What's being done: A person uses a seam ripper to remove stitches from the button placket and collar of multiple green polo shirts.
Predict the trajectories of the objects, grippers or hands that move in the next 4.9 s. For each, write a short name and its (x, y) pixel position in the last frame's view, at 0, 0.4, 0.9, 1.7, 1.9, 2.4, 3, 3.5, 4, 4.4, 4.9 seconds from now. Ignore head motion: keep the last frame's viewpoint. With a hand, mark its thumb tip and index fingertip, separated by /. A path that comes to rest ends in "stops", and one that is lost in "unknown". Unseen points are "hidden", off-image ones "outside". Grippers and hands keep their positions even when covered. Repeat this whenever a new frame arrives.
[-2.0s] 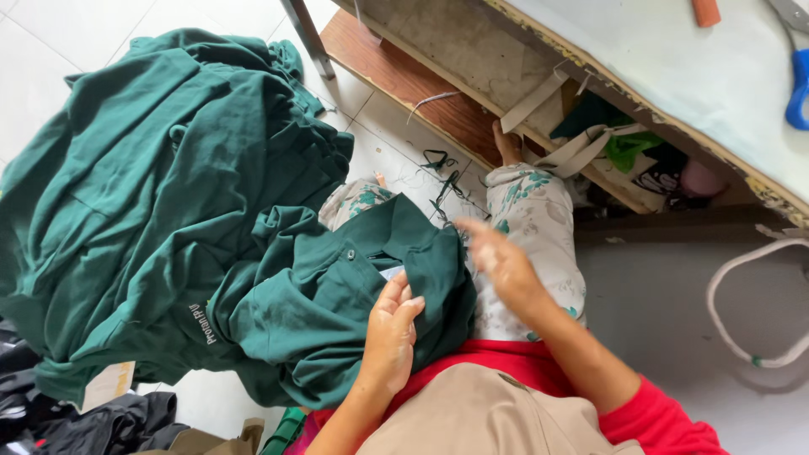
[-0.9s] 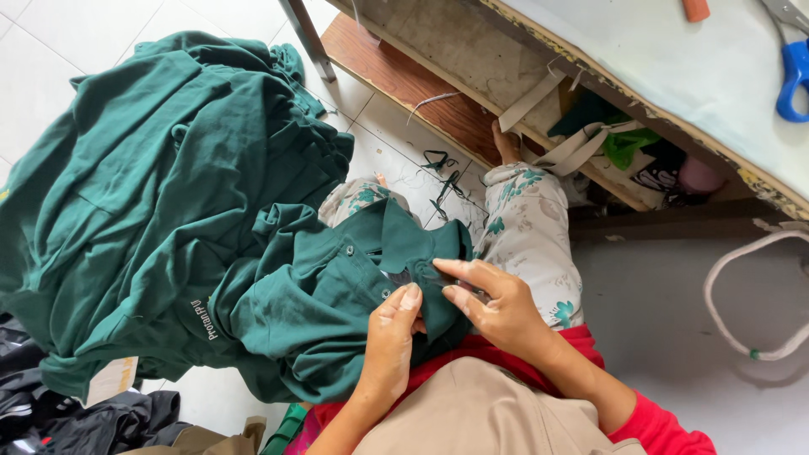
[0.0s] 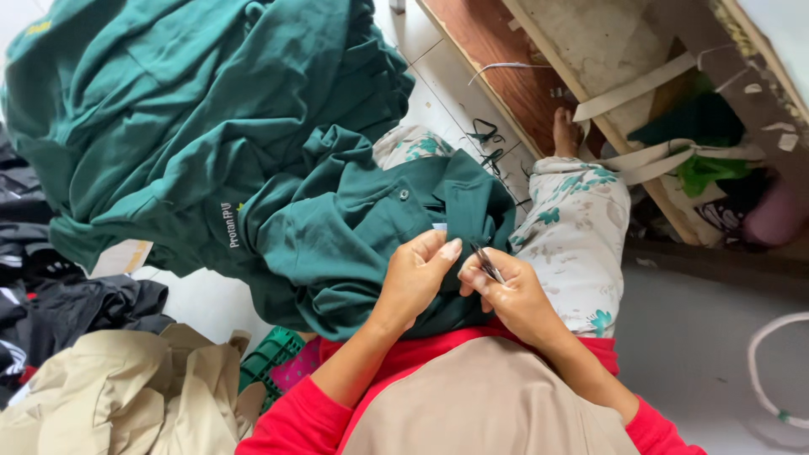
small black thread snips: (487, 263) (508, 298) (498, 284) (490, 282) (487, 282) (507, 281) (562, 227) (496, 286) (497, 288) (513, 281) (590, 195)
left hand: (467, 237)/(469, 234) (441, 244)/(449, 238) (453, 250)/(462, 235) (450, 254)/(452, 242) (451, 254)/(454, 243) (452, 255)/(455, 245) (447, 253)/(449, 247) (458, 263)/(457, 261) (459, 266)/(458, 261) (459, 264)/(459, 262) (456, 260)/(454, 246)
right hand: (465, 271)/(463, 277) (489, 315)/(481, 318) (476, 281)/(471, 280) (480, 287)/(481, 280) (478, 286)/(478, 280) (472, 289)/(480, 263) (553, 207)/(532, 208) (493, 295)/(494, 281) (490, 297)/(488, 289) (491, 298)/(485, 275) (564, 191)/(551, 177)

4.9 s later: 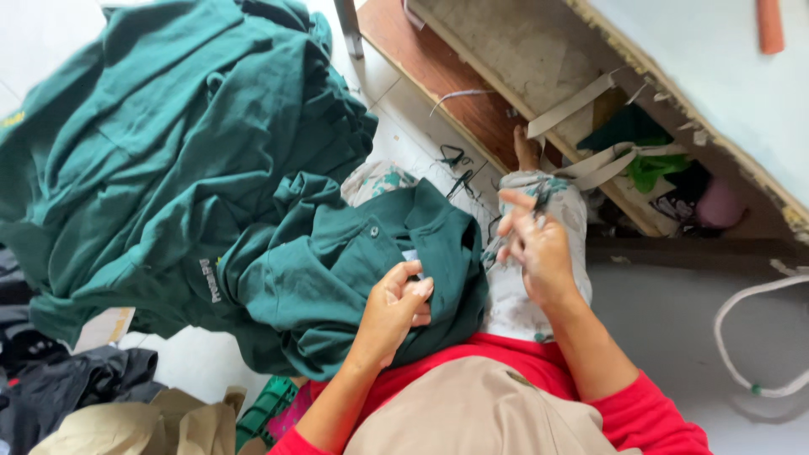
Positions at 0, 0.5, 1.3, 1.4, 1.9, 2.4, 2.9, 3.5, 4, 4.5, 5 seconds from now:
green polo shirt: (354, 278) (353, 276) (356, 281) (355, 280) (357, 280) (357, 279) (355, 281) (358, 282) (351, 287) (491, 298) (368, 274)
small black thread snips: (540, 206) (477, 274) (470, 296) (475, 315) (476, 289) (468, 288) (469, 290) (542, 162) (489, 268) (489, 275) (490, 280)
left hand: (429, 283)/(427, 270) (426, 255)/(424, 266) (436, 294)/(450, 292) (436, 293)/(447, 288) (439, 296)/(448, 296) (437, 299)/(449, 293) (436, 300)/(449, 295) (442, 306)/(449, 298) (378, 263)/(395, 255) (421, 327)/(479, 308) (318, 290)/(327, 270)
right hand: (516, 205)/(503, 194) (455, 282)/(455, 255) (461, 291)/(463, 293) (467, 313)/(461, 318) (469, 298)/(477, 290) (463, 294)/(469, 294) (463, 296)/(470, 303) (530, 163)/(534, 121) (478, 280)/(461, 266) (795, 313)/(808, 315) (471, 264)/(463, 240)

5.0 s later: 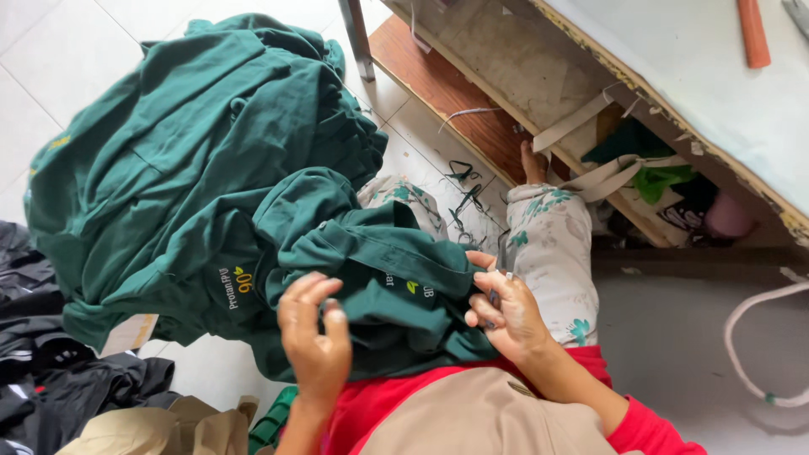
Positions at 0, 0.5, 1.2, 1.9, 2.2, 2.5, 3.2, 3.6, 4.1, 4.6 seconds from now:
green polo shirt: (377, 288) (366, 276) stops
small black thread snips: (496, 294) (509, 277) (476, 243) (476, 280) (474, 287) (487, 295) (527, 263) (465, 296) (471, 295) (463, 298)
left hand: (328, 302)/(338, 283) (393, 260)/(417, 253) (416, 265)/(427, 261) (408, 264)/(425, 271) (413, 264)/(431, 273) (426, 267)/(436, 271) (427, 280)/(440, 271) (433, 290)/(435, 283) (434, 299)/(434, 296) (438, 305)/(439, 285)
right hand: (476, 278)/(469, 255) (476, 286)/(477, 280) (453, 262)/(453, 266) (470, 288)/(473, 279) (467, 289)/(470, 284) (456, 313)/(469, 280) (527, 242)/(510, 251) (461, 303)/(472, 298) (468, 308)/(476, 293) (466, 301)/(471, 294)

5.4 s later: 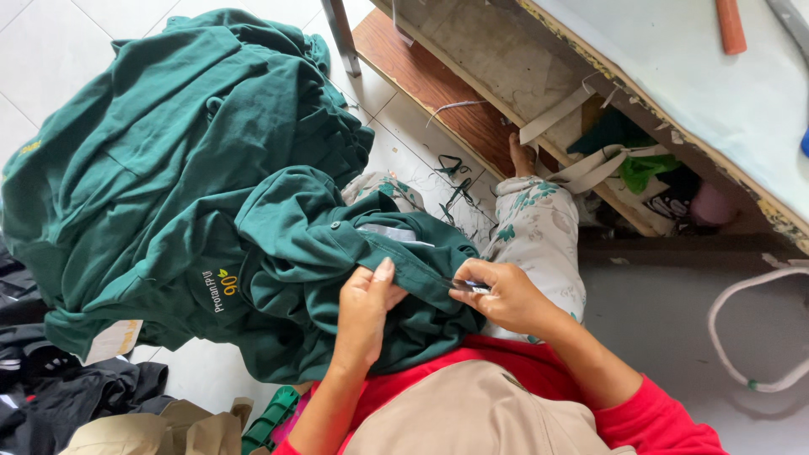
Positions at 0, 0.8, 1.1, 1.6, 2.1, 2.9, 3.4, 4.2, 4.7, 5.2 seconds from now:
small black thread snips: (471, 286) (439, 289) (430, 287) (427, 284) (447, 266) (445, 278) (530, 170) (496, 233) (453, 301) (433, 223)
left hand: (391, 261)/(401, 256) (386, 273)/(392, 281) (392, 276)/(397, 288) (396, 278)/(396, 295) (399, 283)/(409, 288) (398, 278)/(403, 291) (390, 283)/(403, 283) (393, 300)/(404, 301) (385, 298)/(388, 282) (383, 308)/(387, 296)
right hand: (455, 292)/(453, 284) (432, 302)/(447, 298) (422, 297)/(433, 299) (421, 292)/(434, 293) (426, 267)/(428, 270) (442, 278)/(435, 284) (501, 191)/(491, 177) (472, 233)/(464, 229) (429, 305)/(433, 310) (416, 238)/(413, 242)

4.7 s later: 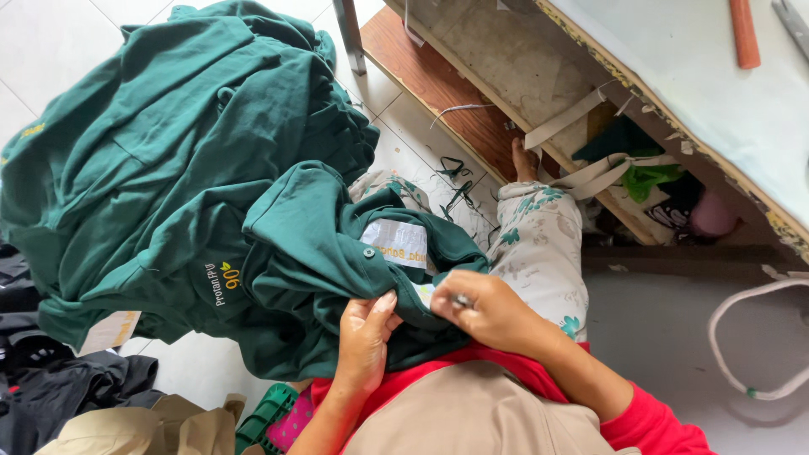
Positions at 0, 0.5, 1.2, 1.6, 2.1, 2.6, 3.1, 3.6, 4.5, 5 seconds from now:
green polo shirt: (358, 269) (359, 271) (369, 268) (372, 266) (373, 268) (368, 266) (371, 263) (374, 264) (367, 269) (361, 267)
small black thread snips: (460, 301) (443, 222) (438, 180) (467, 158) (462, 172) (460, 216) (477, 237) (496, 269) (404, 178) (430, 241)
left hand: (391, 296)/(393, 281) (388, 305)/(392, 294) (370, 312)/(310, 281) (376, 328)/(394, 302) (396, 320)/(389, 311) (388, 317)/(397, 312) (383, 320)/(394, 308) (410, 287)/(398, 272) (414, 311)/(380, 334) (372, 280)/(374, 309)
right hand: (436, 304)/(440, 309) (425, 237)/(422, 241) (422, 206)/(411, 198) (439, 179)/(457, 184) (429, 191)/(446, 202) (436, 222)/(438, 229) (441, 241)/(443, 222) (485, 236)/(482, 231) (385, 167)/(406, 183) (414, 253)/(422, 265)

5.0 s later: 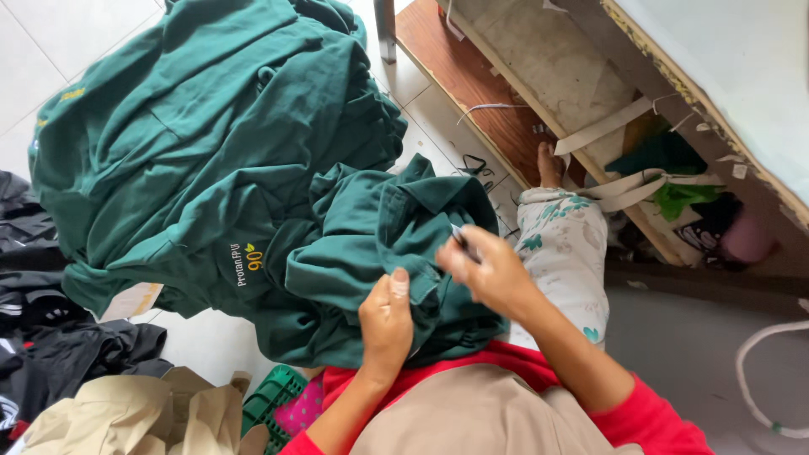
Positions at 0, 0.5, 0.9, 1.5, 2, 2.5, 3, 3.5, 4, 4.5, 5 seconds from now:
green polo shirt: (389, 262) (402, 258) stops
small black thread snips: (464, 243) (512, 253) (526, 295) (481, 284) (491, 260) (571, 224) (481, 278) (492, 299) (475, 308) (494, 324) (506, 288)
left hand: (400, 276)/(399, 305) (449, 280)/(444, 266) (446, 275)/(441, 261) (457, 280)/(451, 278) (455, 282)/(450, 275) (442, 279)/(439, 265) (449, 283)/(444, 266) (427, 282)/(432, 277) (428, 282)/(433, 289) (447, 278)/(436, 312) (463, 300)/(461, 296)
right hand: (447, 254)/(453, 266) (485, 258)/(481, 268) (513, 277)/(498, 278) (481, 290)/(475, 292) (470, 270)/(471, 273) (546, 228)/(547, 217) (487, 286)/(480, 290) (489, 308)/(495, 297) (477, 315)/(485, 303) (467, 315)/(463, 303) (470, 293)/(473, 257)

